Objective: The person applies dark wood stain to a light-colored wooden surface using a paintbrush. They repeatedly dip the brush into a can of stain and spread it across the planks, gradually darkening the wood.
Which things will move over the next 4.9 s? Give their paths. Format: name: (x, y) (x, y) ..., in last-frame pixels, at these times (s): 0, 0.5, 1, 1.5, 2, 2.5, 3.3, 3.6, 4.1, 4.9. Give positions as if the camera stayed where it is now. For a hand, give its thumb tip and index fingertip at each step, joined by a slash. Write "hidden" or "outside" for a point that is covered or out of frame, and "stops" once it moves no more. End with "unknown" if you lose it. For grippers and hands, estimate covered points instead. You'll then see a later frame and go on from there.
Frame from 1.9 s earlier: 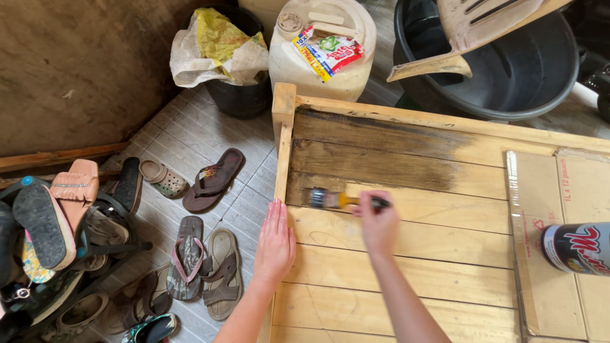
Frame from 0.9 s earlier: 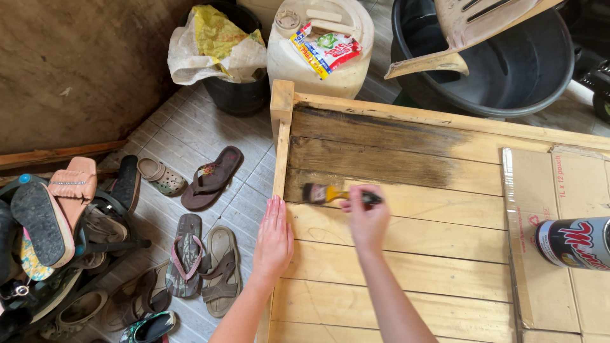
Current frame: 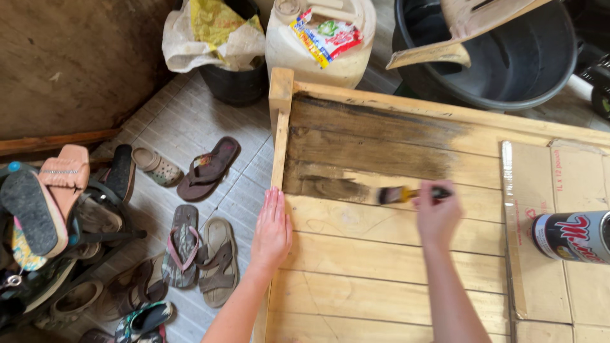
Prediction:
paintbrush with yellow and black handle: (410, 193) (363, 179) (336, 168) (385, 176) (375, 162) (359, 150) (371, 157) (377, 161) (331, 167) (346, 157)
right hand: (418, 180)/(420, 187) (378, 166)/(380, 170) (343, 155)/(346, 161) (382, 165)/(386, 169) (378, 148)/(380, 150) (369, 137)/(371, 139) (382, 155)/(385, 153) (383, 162)/(385, 160) (348, 148)/(350, 152) (345, 147)/(348, 154)

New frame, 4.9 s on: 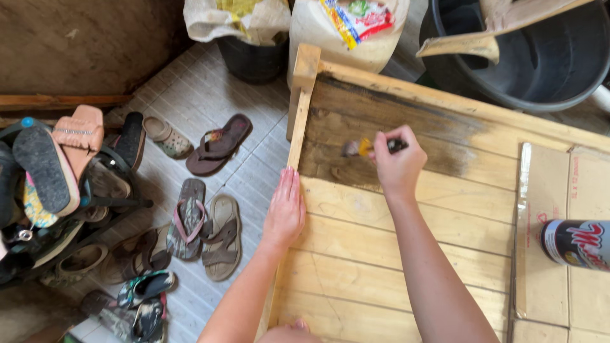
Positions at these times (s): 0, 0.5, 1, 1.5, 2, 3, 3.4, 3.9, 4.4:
paintbrush with yellow and black handle: (369, 147) (347, 167) (390, 170) (429, 189) (467, 197) (362, 180) (422, 189) (479, 191) (438, 174)
right hand: (369, 136)/(372, 143) (366, 157)/(371, 164) (383, 161)/(388, 170) (421, 184)/(425, 186) (467, 185)/(469, 190) (375, 176)/(375, 179) (416, 180)/(419, 182) (485, 179)/(487, 183) (455, 160)/(458, 163)

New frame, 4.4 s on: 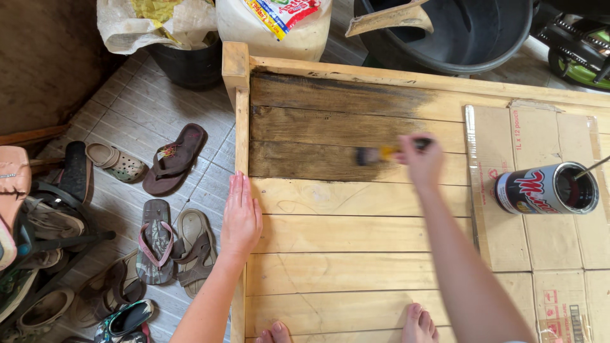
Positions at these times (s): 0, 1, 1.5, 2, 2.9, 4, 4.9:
paintbrush with yellow and black handle: (390, 152) (360, 145) (412, 140) (433, 141) (443, 135) outside outside
left hand: (254, 201)/(243, 176) (254, 201)/(243, 176) (254, 200)/(244, 176) (254, 199)/(243, 175) (262, 204)/(255, 177) (360, 245)/(374, 220) (363, 242)/(370, 215)
right hand: (402, 135)/(407, 137) (367, 131)/(367, 134) (399, 134)/(404, 138) (428, 129)/(432, 131) (458, 118)/(457, 120) outside outside

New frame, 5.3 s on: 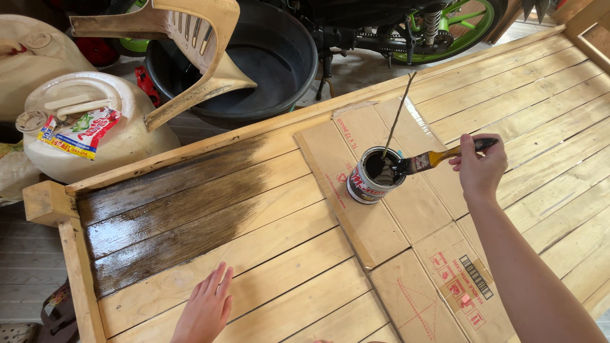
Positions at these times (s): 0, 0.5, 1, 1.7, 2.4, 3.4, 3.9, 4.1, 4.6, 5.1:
paintbrush with yellow and black handle: (441, 156) (419, 165) (427, 177) (300, 181) (243, 213) (219, 218) (265, 195) (233, 199) (221, 205) (237, 199)
left hand: (230, 298)/(229, 267) (218, 306)/(216, 282) (215, 307)/(213, 282) (196, 314)/(162, 295) (199, 319)/(161, 295) (199, 330)/(161, 300) (197, 333)/(160, 301) stops
right hand: (465, 135)/(471, 141) (441, 153)/(447, 152) (447, 171)/(450, 168) (325, 171)/(324, 170) (257, 198)/(260, 198) (218, 204)/(224, 205) (256, 192)/(261, 194) (238, 188)/(242, 190) (222, 189)/(227, 190) (226, 197)/(233, 197)

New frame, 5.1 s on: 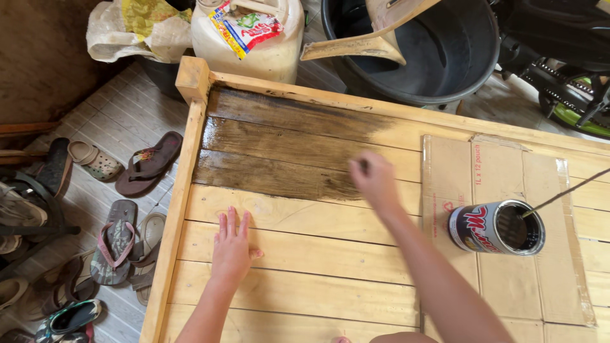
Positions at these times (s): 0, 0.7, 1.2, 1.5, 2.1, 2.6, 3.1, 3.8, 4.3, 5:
paintbrush with yellow and black handle: (362, 167) (321, 183) (349, 194) (371, 197) (369, 187) (315, 171) (314, 167) (313, 162) (340, 159) (234, 151)
left hand: (261, 253)/(246, 211) (262, 252)/(246, 210) (262, 252)/(246, 210) (264, 251)/(248, 209) (265, 250)/(249, 207) (266, 250)/(250, 208) (264, 249)/(250, 207) (254, 254)/(251, 207) (206, 251)/(223, 222) (197, 209)/(184, 186)
right hand: (355, 159)/(360, 163) (326, 175)/(331, 178) (338, 190)/(343, 192) (382, 185)/(384, 187) (381, 175)/(382, 177) (304, 172)/(309, 173) (347, 170)/(354, 165) (304, 157)/(312, 162) (342, 144)/(347, 148) (235, 140)/(238, 144)

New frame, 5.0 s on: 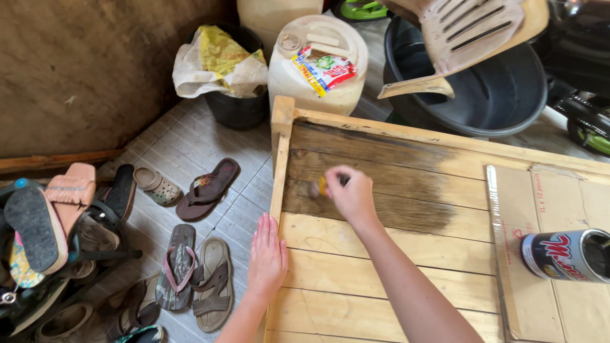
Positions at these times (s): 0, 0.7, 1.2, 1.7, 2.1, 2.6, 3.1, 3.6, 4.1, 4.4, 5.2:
paintbrush with yellow and black handle: (325, 185) (348, 189) (329, 205) (580, 230) outside outside outside outside outside outside (324, 226)
left hand: (282, 241)/(270, 218) (280, 241)/(270, 218) (276, 243)/(270, 219) (272, 250)/(270, 225) (275, 236)/(271, 214) (276, 238)/(272, 215) (274, 237)/(272, 215) (275, 238)/(273, 216) (271, 238)/(269, 215) (273, 239)/(270, 216) (271, 245)/(267, 220)
right hand: (328, 175)/(327, 178) (341, 179)/(341, 180) (351, 196)/(347, 198) outside outside outside outside outside outside outside (350, 220)/(346, 220)

